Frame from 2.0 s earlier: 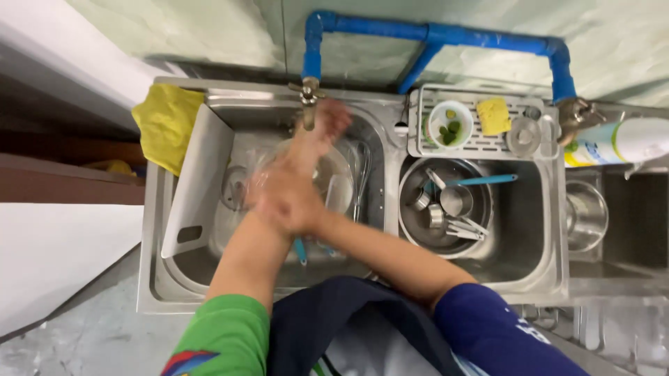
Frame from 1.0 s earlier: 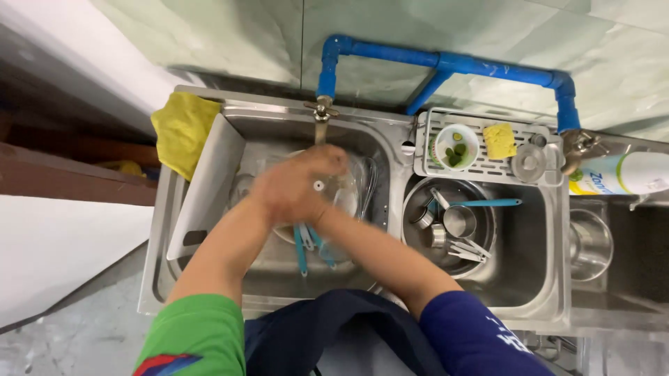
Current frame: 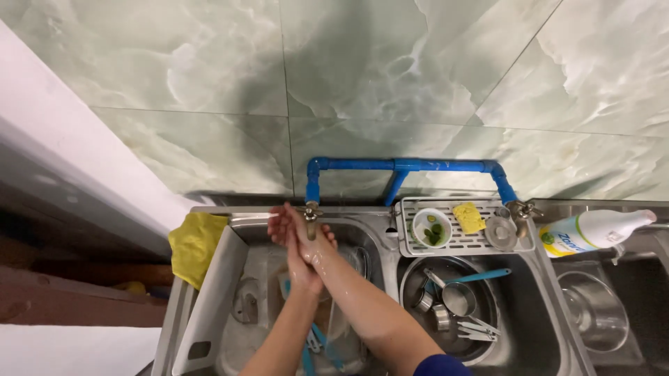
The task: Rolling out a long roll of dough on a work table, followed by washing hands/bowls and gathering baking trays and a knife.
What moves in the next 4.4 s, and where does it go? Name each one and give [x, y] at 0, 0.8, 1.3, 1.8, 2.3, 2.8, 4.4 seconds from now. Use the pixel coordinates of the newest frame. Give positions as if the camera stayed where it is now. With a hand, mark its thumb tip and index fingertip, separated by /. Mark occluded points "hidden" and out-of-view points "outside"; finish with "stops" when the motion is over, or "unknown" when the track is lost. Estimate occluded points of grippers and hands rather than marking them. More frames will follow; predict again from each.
left hand: [288, 229]/[317, 223] [309, 228]/[302, 219] [324, 238]/[324, 248] [319, 251]/[320, 240] [314, 244]/[305, 244] [315, 246]/[314, 240] [420, 348]/[431, 317]
right hand: [286, 206]/[273, 215] [310, 224]/[297, 227] [325, 263]/[324, 256] [316, 220]/[309, 214] [297, 211]/[301, 209] [279, 210]/[282, 198] outside/[462, 367]

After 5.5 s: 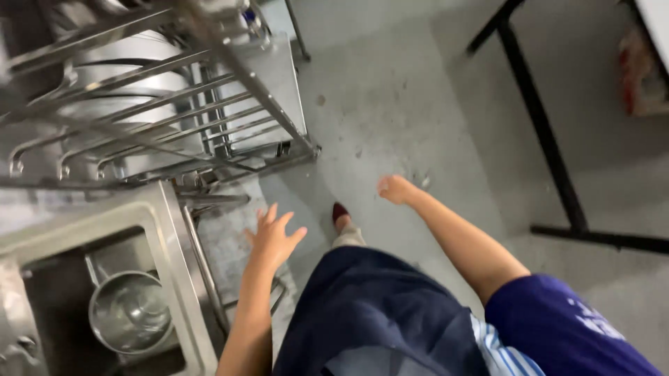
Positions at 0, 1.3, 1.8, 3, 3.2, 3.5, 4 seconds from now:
metal baking tray: [256, 104] [266, 64] outside [340, 200] [337, 205] [334, 207] [338, 194]
metal baking tray: hidden hidden [246, 109] [246, 109] [246, 109] [246, 102] [254, 97]
left hand: [304, 232]/[291, 214] [336, 210]/[336, 209] [339, 167]/[340, 169] [297, 242]/[298, 246] [304, 263]/[303, 265] [314, 269]/[308, 267] [316, 259]/[312, 254]
right hand: [380, 195]/[378, 193] [319, 109]/[324, 114] [430, 70]/[433, 83] [372, 168]/[377, 172] [335, 138]/[338, 142] [291, 123]/[297, 122] [300, 114]/[302, 109]

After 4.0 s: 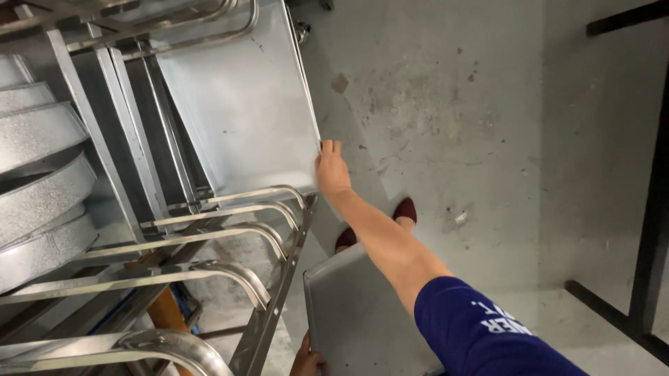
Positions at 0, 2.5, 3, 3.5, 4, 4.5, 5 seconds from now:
metal baking tray: [364, 319] outside outside outside outside outside outside
metal baking tray: [246, 107] hidden outside outside outside outside outside
left hand: [320, 353]/[315, 326] outside outside outside outside outside outside

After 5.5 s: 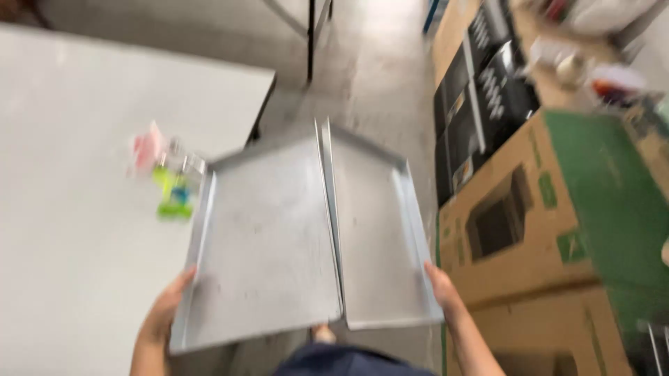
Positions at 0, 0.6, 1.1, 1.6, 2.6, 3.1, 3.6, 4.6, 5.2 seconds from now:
metal baking tray: [263, 245] [333, 99] [274, 5] outside outside outside outside outside outside
metal baking tray: [380, 232] [432, 112] [390, 40] outside outside stops
left hand: [194, 277]/[202, 271] [287, 104]/[291, 106] [272, 6]/[267, 14] outside outside outside outside outside outside
right hand: [429, 267]/[415, 268] [460, 147]/[451, 153] [419, 53]/[417, 64] outside outside outside outside outside outside

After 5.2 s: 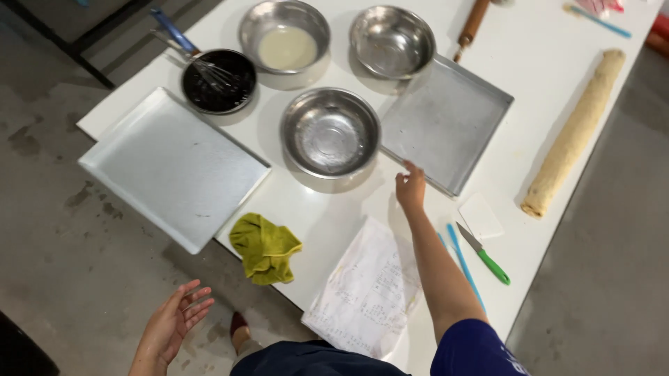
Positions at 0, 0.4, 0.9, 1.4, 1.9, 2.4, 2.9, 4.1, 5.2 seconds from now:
steel bowl with pale liquid: [284, 38] [284, 38] [284, 38] [284, 38] [284, 38] [284, 38] [284, 38] [265, 32] [259, 8]
left hand: [180, 285]/[198, 282] outside/[38, 333] outside outside outside outside outside outside outside
right hand: [403, 173]/[409, 159] [321, 184]/[327, 171] [110, 174]/[98, 163] outside outside outside [249, 21]/[256, 37] [224, 14]/[226, 23] [157, 43]/[165, 55]

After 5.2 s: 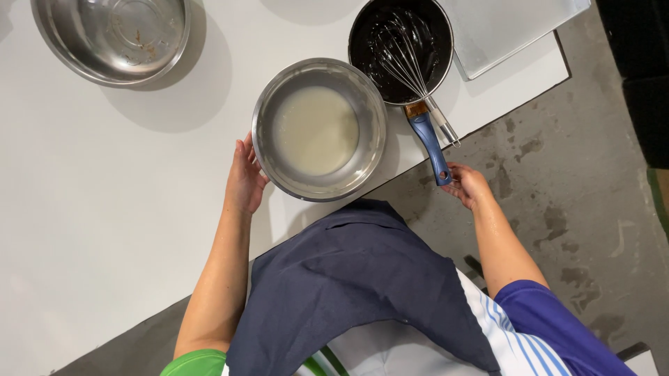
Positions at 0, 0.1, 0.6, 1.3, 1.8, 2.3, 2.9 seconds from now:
large steel bowl with crumbs: [112, 31] [112, 31] [112, 31] [107, 14] [130, 50] [134, 42] [121, 35]
left hand: [237, 141]/[259, 128] [239, 142]/[259, 129] [230, 138]/[257, 134] [198, 67]/[174, 44] [216, 18]/outside [115, 106]/[89, 107] [141, 89]/[163, 86]
right hand: [453, 171]/[446, 165] [454, 170]/[446, 165] [455, 191]/[448, 186] [445, 256]/[443, 249] [477, 226]/[480, 214] [317, 6]/outside outside

